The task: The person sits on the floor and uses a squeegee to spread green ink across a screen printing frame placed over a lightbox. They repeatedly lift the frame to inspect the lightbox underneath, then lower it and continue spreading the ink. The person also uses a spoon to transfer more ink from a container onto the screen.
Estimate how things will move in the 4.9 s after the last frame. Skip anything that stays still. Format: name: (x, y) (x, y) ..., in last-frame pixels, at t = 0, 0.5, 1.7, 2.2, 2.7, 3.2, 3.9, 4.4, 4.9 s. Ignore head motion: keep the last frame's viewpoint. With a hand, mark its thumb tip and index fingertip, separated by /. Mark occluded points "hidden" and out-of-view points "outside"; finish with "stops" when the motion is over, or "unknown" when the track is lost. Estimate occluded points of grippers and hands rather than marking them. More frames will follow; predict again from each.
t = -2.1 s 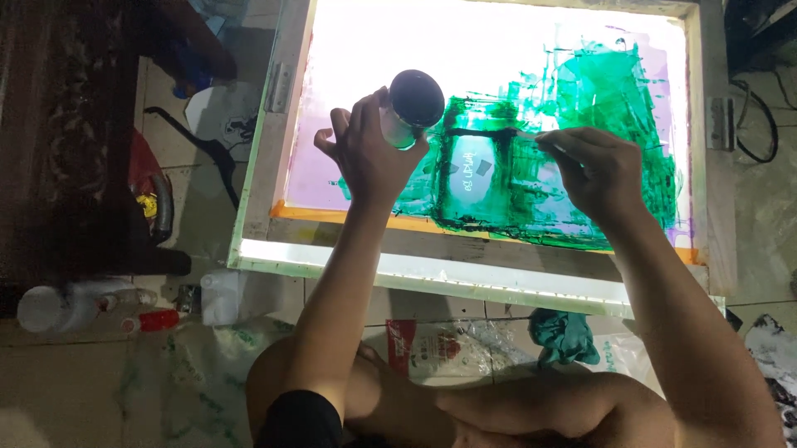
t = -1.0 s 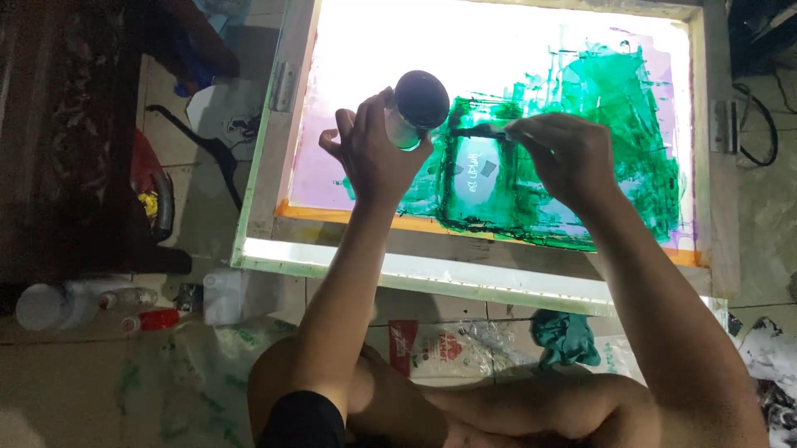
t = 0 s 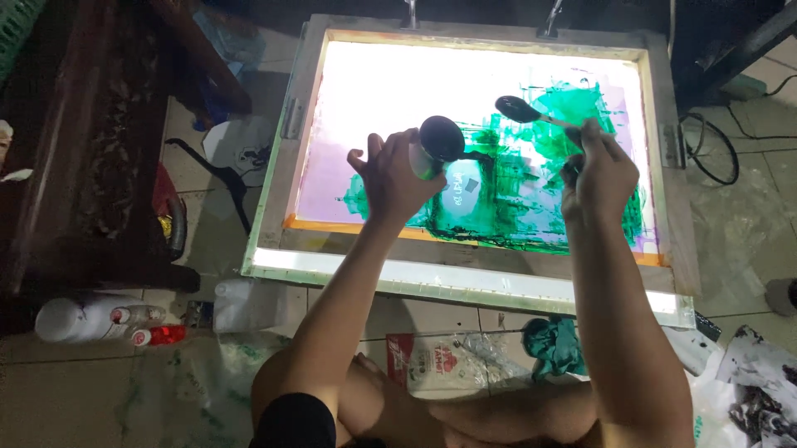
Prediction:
clear cup of dark green ink: (436, 146) (328, 190) (213, 239) stops
ink-covered spoon: (536, 116) (374, 176) hidden hidden hidden hidden hidden hidden hidden
metal squeegee with green blade: (692, 342) (692, 342) (692, 342) (692, 342) (692, 342) (692, 342) (704, 328) (749, 353) (783, 392)
left hand: (446, 172)/(416, 135) (359, 220)/(303, 181) (211, 285)/(214, 284) (262, 361)/(268, 374) (561, 390)/(544, 385) (647, 364)/(666, 351) (673, 330)/(688, 331) (729, 366)/(719, 369) (653, 357)/(654, 339)
right hand: (590, 116)/(581, 127) (378, 186)/(392, 168) (468, 328)/(416, 311) (569, 325)/(575, 344) (638, 355)/(654, 337) (667, 355)/(698, 345) (697, 343)/(705, 332) (751, 375)/(743, 378) (776, 412)/(768, 421)

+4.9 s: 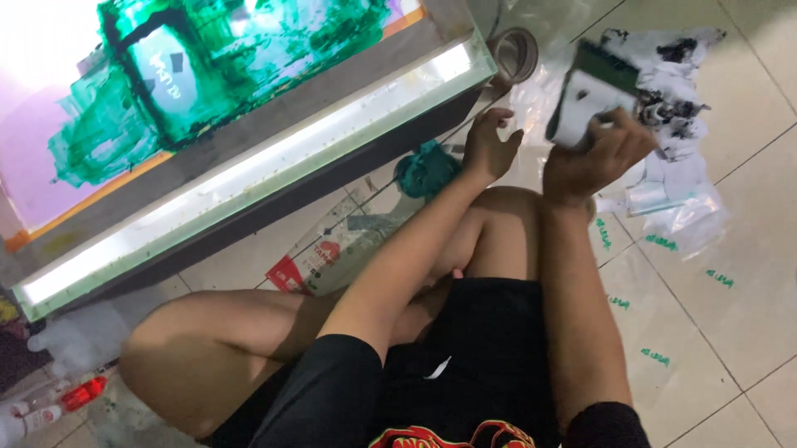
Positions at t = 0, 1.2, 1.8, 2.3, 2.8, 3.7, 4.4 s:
metal squeegee with green blade: (595, 97) (513, 104) (149, 64) (138, 9) (129, 16) (188, 130) (196, 138)
left hand: (517, 134)/(512, 116) (351, 179)/(335, 185) (161, 180)/(148, 164) (189, 191)/(151, 170) (186, 190)/(156, 175) (171, 199)/(158, 189) (173, 194)/(166, 188)
right hand: (597, 123)/(594, 137) (508, 140)/(518, 155) (147, 69)/(105, 64) (133, 22)/(115, 18) (116, 16)/(95, 16) (201, 142)/(171, 135) (201, 149)/(171, 143)

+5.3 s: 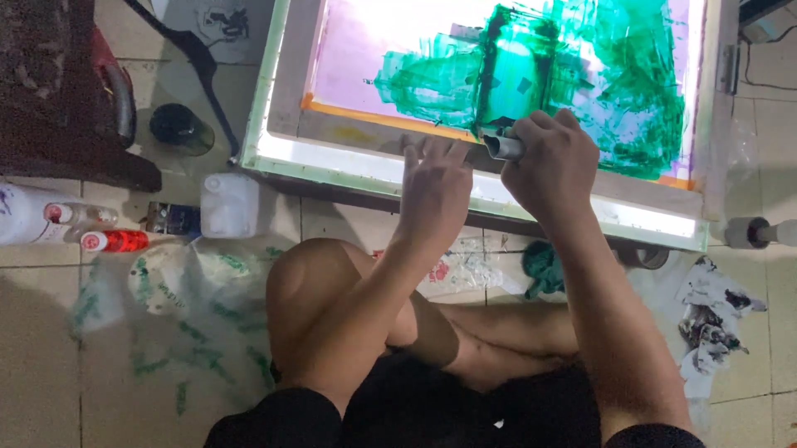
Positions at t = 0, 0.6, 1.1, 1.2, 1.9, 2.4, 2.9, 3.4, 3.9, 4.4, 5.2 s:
metal squeegee with green blade: (508, 144) (525, 74) (535, 20) (539, 17) (524, 135) (521, 118) (521, 118) (529, 47) (540, 25) (541, 15) (527, 94)
left hand: (459, 172)/(464, 177) (462, 183)/(465, 181) (455, 186)/(462, 183) (441, 188)/(461, 178) (457, 184)/(464, 181) (453, 183)/(464, 177) (454, 189)/(464, 177) (454, 190)/(465, 173) (453, 191)/(465, 161) (459, 188)/(464, 174) (460, 167)/(459, 154)
right hand: (520, 155)/(515, 144) (540, 85)/(537, 84) (551, 30)/(544, 22) (553, 21)/(546, 17) (537, 145)/(528, 135) (530, 129)/(526, 124) (534, 124)/(528, 122) (550, 59)/(545, 49) (564, 37)/(553, 23) (555, 24)/(547, 21) (536, 99)/(521, 87)

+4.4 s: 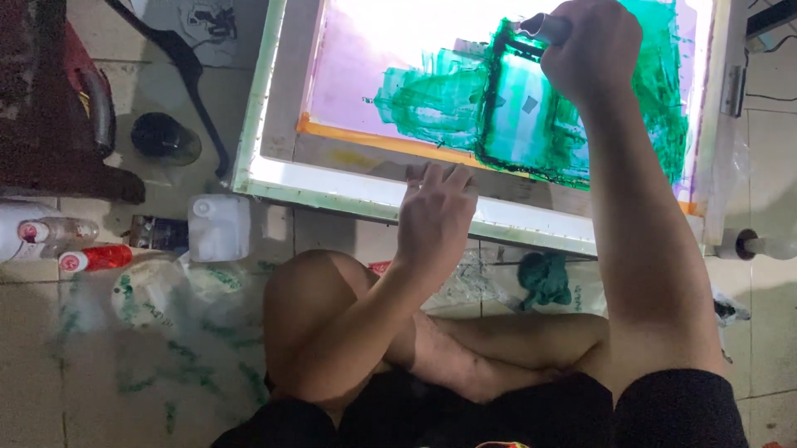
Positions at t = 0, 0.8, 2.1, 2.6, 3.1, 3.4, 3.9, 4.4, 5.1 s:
metal squeegee with green blade: (548, 29) (532, 114) (520, 180) (519, 180) (530, 181) (536, 184) (531, 180) (536, 170) (748, 54)
wooden screen printing frame: (506, 77) (506, 77) (506, 77) (506, 77) (506, 77) (541, 54) (541, 57) (551, 55) (624, 9)
left hand: (460, 210)/(465, 197) (462, 190)/(461, 179) (492, 206)/(523, 151) (492, 207)/(518, 158) (498, 195)/(561, 195) (495, 199)/(554, 202) (497, 203)/(560, 207) (490, 179)/(559, 175) (595, 108)/outside
right hand: (562, 38)/(554, 35) (541, 119)/(526, 106) (534, 201)/(526, 184) (527, 201)/(529, 175) (538, 202)/(536, 173) (548, 228)/(558, 169) (523, 212)/(544, 166) (537, 200)/(563, 157) (706, 173)/outside

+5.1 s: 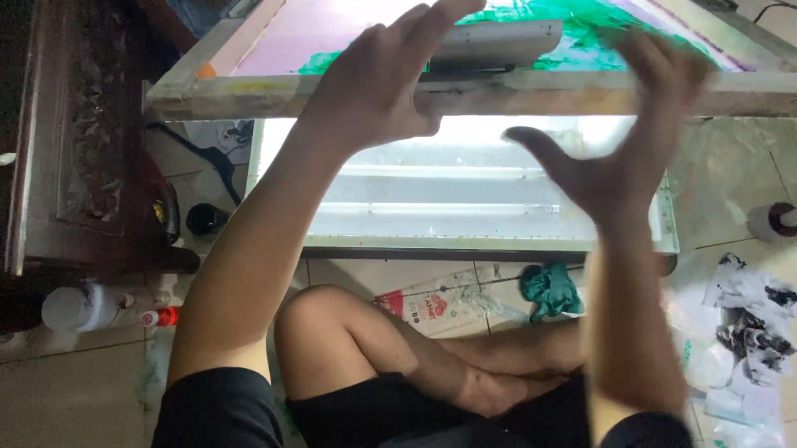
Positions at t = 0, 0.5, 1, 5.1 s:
right hand: (518, 136)/(582, 64) (444, 109)/(480, 91) (448, 118)/(461, 132) (529, 249)/(507, 201)

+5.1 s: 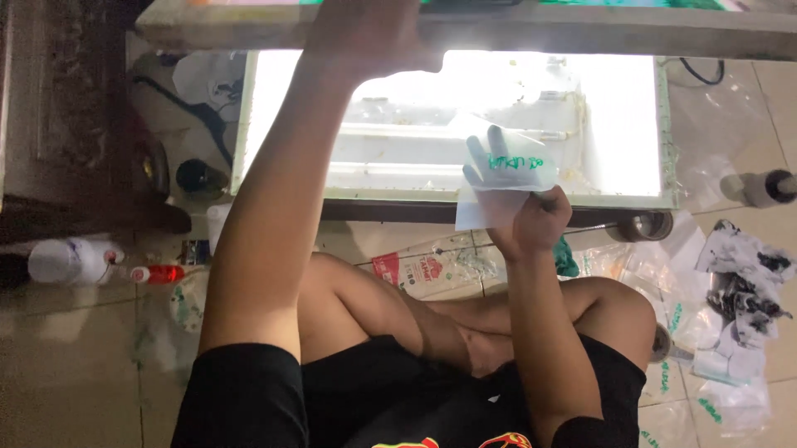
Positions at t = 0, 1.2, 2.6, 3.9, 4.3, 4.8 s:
metal squeegee with green blade: hidden (478, 77) (441, 162) hidden hidden hidden
wooden screen printing frame: hidden (495, 58) (440, 117) hidden hidden hidden
clear plastic bag with green print: (506, 172) (532, 217) (395, 290) (181, 412) (240, 402) (243, 409)
right hand: (538, 191)/(516, 142) (570, 235)/(556, 217) (445, 280)/(428, 283) (148, 380)/(137, 380) (183, 395)/(181, 394) (220, 345)/(213, 339)

